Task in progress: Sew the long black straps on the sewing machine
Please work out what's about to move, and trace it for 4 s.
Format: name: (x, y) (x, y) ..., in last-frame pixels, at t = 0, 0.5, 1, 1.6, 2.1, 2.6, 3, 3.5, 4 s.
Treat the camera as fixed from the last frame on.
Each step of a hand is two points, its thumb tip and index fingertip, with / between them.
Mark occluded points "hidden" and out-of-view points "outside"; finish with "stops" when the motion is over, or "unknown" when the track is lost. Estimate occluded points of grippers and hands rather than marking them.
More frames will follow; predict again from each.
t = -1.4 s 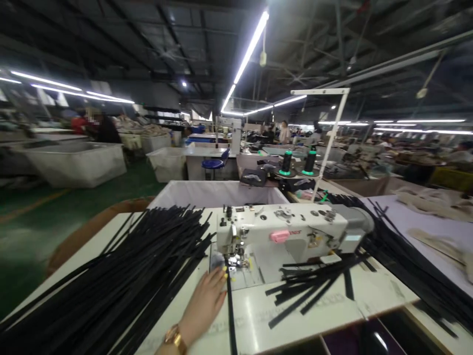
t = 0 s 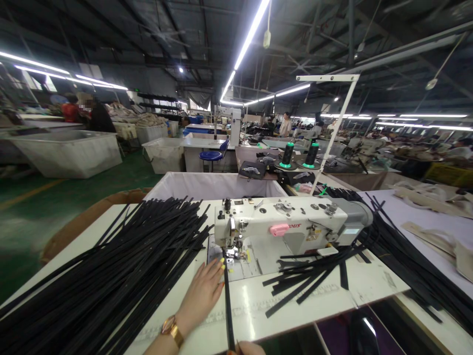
long black strap: (228, 301) (228, 302) (227, 289) (225, 271) hidden hidden hidden hidden (221, 251)
left hand: (222, 282)/(226, 267) (222, 282)/(226, 268) (222, 282)/(227, 268) (222, 282)/(227, 268) (221, 280)/(226, 267) (221, 278)/(227, 264) (217, 258)/(223, 255) (226, 245)/(230, 240) (215, 255)/(218, 253)

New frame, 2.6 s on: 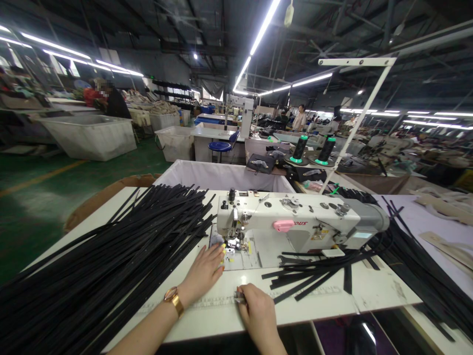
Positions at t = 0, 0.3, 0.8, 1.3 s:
left hand: (221, 266)/(228, 254) (219, 247)/(224, 245) (228, 236)/(233, 232) (217, 244)/(219, 242)

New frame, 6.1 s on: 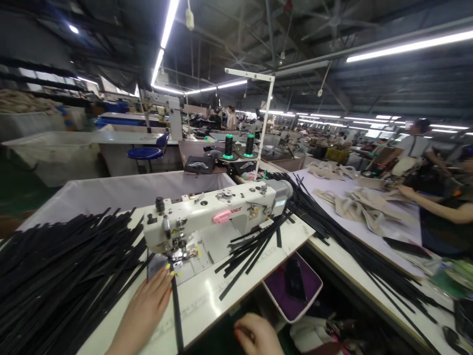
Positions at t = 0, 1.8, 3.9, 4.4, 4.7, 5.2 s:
left hand: (171, 292)/(173, 275) (170, 289)/(175, 272) (167, 284)/(174, 270) (167, 283)/(173, 268) (167, 283)/(172, 267) (158, 282)/(167, 269)

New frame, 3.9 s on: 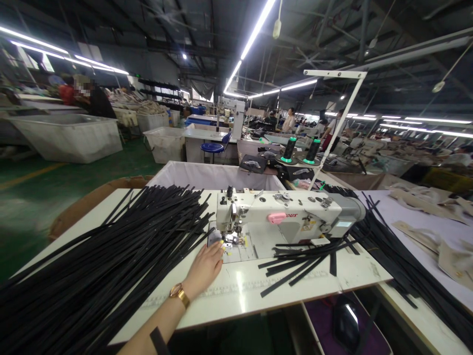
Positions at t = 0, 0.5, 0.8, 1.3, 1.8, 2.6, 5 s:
long black strap: hidden hidden hidden (228, 289) (225, 286) (226, 288) (229, 271)
small thread snips: hidden hidden hidden (235, 269) (232, 259) (232, 261) hidden
left hand: (220, 259)/(226, 250) (220, 258)/(225, 248) (220, 258)/(225, 247) (215, 255)/(222, 247) (218, 257)/(225, 247) (218, 257)/(225, 248) (204, 231)/(202, 234)

